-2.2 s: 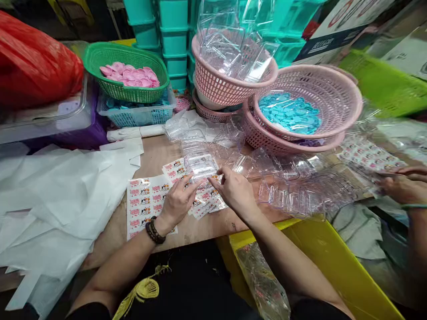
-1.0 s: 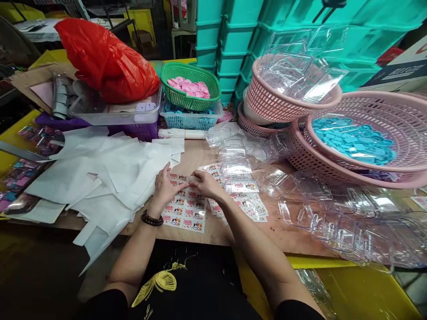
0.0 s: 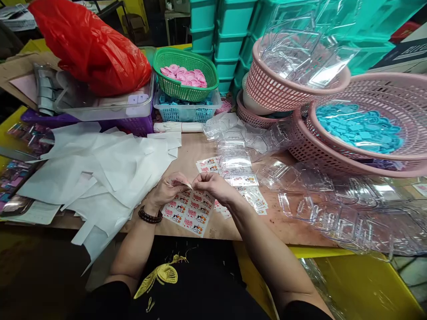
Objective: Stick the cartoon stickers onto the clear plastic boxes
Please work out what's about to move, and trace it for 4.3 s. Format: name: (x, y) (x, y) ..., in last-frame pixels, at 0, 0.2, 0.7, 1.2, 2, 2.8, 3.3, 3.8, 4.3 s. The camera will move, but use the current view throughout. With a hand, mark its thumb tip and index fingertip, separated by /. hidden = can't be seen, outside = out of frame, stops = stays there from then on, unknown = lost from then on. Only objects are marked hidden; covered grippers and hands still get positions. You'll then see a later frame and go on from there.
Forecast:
cartoon sticker sheet: (187, 211) (187, 211) (191, 214) (187, 187) (187, 187) (187, 187) (182, 195) (186, 205) (191, 203)
cartoon sticker: hidden hidden (197, 184) (246, 160) (236, 161) stops
left hand: (190, 187)/(188, 186) (192, 183)/(190, 183) (190, 181)/(182, 188) (198, 161)/(199, 154) (222, 171)/(225, 159) (227, 173)/(229, 158) (173, 168)/(168, 153) (195, 189)/(195, 169) (191, 196)/(189, 166)
right hand: (190, 187)/(196, 187) (193, 182)/(192, 184) (188, 191)/(180, 190) (249, 157)/(257, 160) (239, 157)/(249, 160) (262, 154)/(258, 154) (190, 174)/(189, 166) (197, 174)/(201, 172) (198, 184)/(199, 185)

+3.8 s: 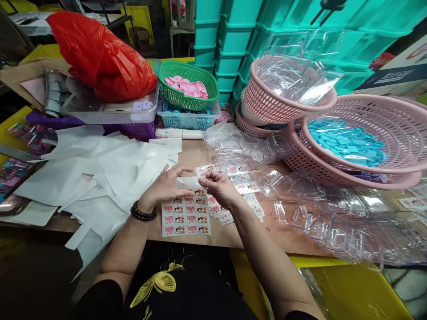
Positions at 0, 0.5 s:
right hand: (197, 179)/(200, 178) (197, 189)/(198, 190)

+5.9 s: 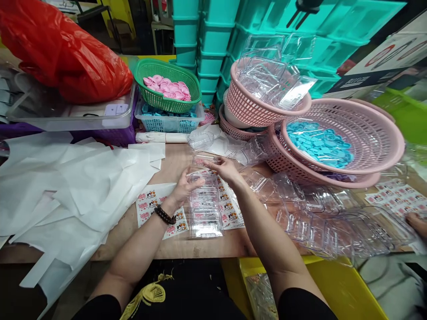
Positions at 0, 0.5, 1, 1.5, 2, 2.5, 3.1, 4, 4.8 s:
cartoon sticker sheet: (160, 211) (160, 211) (151, 218) (145, 225) (157, 226) (162, 223) (189, 215) (193, 219) (193, 219)
cartoon sticker: hidden hidden hidden hidden (160, 187) (209, 172) (204, 174) (203, 175) (203, 179)
left hand: (204, 179)/(191, 165) (178, 188)/(171, 170) (156, 199)/(153, 191) (153, 193)/(155, 189) (162, 192)/(159, 188) (166, 196)/(166, 195) (191, 204)/(190, 207) stops
right hand: (201, 161)/(209, 164) (201, 156)/(205, 154) (167, 194)/(164, 191) (160, 190)/(162, 191) (162, 188)/(161, 189) (209, 171)/(221, 173) (207, 173)/(215, 177) (207, 174)/(212, 178) (214, 176)/(218, 173)

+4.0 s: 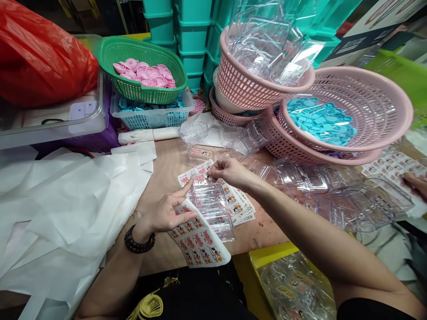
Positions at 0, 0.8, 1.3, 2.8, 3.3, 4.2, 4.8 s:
cartoon sticker sheet: (199, 238) (199, 242) (201, 258) (208, 312) (196, 255) (202, 255) (215, 270)
cartoon sticker: hidden hidden (215, 229) (210, 266) (205, 199) stops
left hand: (196, 215)/(196, 213) (195, 213)/(194, 213) (192, 225)/(182, 201) (193, 251)/(184, 242) (187, 231)/(186, 232) (192, 235)/(187, 239) (199, 250)/(197, 250)
right hand: (205, 172)/(212, 176) (214, 175)/(218, 171) (207, 232)/(215, 224) (233, 259)/(228, 266) (208, 195)/(216, 199) (205, 192)/(212, 198) (209, 191)/(220, 182)

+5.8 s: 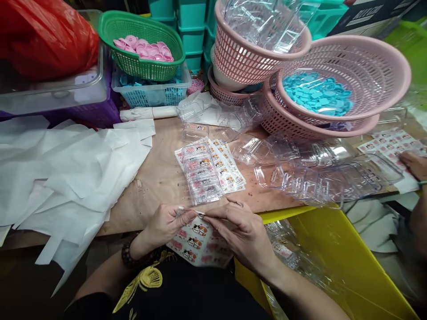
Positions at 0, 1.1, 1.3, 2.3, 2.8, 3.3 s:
cartoon sticker sheet: (199, 240) (206, 221) (205, 221) (203, 220) (205, 221) (157, 195)
bunch of clear plastic boxes: (202, 174) (202, 174) (202, 174) (202, 174) (195, 171) (186, 168)
cartoon sticker: (193, 214) (200, 186) (200, 185) (202, 186) hidden hidden
left hand: (198, 215)/(195, 224) (191, 222)/(199, 221) (190, 221)/(198, 220) (194, 216)/(196, 218) (185, 192)/(189, 173) (155, 172)/(170, 166)
right hand: (207, 215)/(202, 217) (201, 179)/(211, 185) (202, 179)/(210, 185) (210, 177)/(220, 171) unknown

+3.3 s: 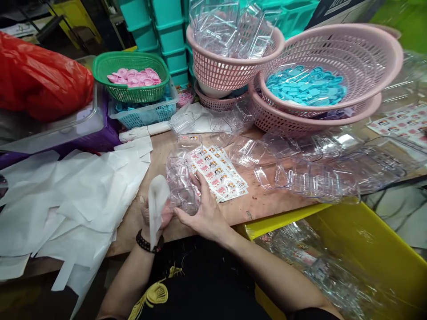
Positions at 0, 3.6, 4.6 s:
cartoon sticker sheet: (157, 210) (213, 223) (196, 237)
left hand: (152, 188)/(168, 180) (194, 206)/(198, 204) (195, 226)/(190, 226)
right hand: (176, 210)/(195, 169) (343, 239)/(336, 226) (214, 222)/(208, 225)

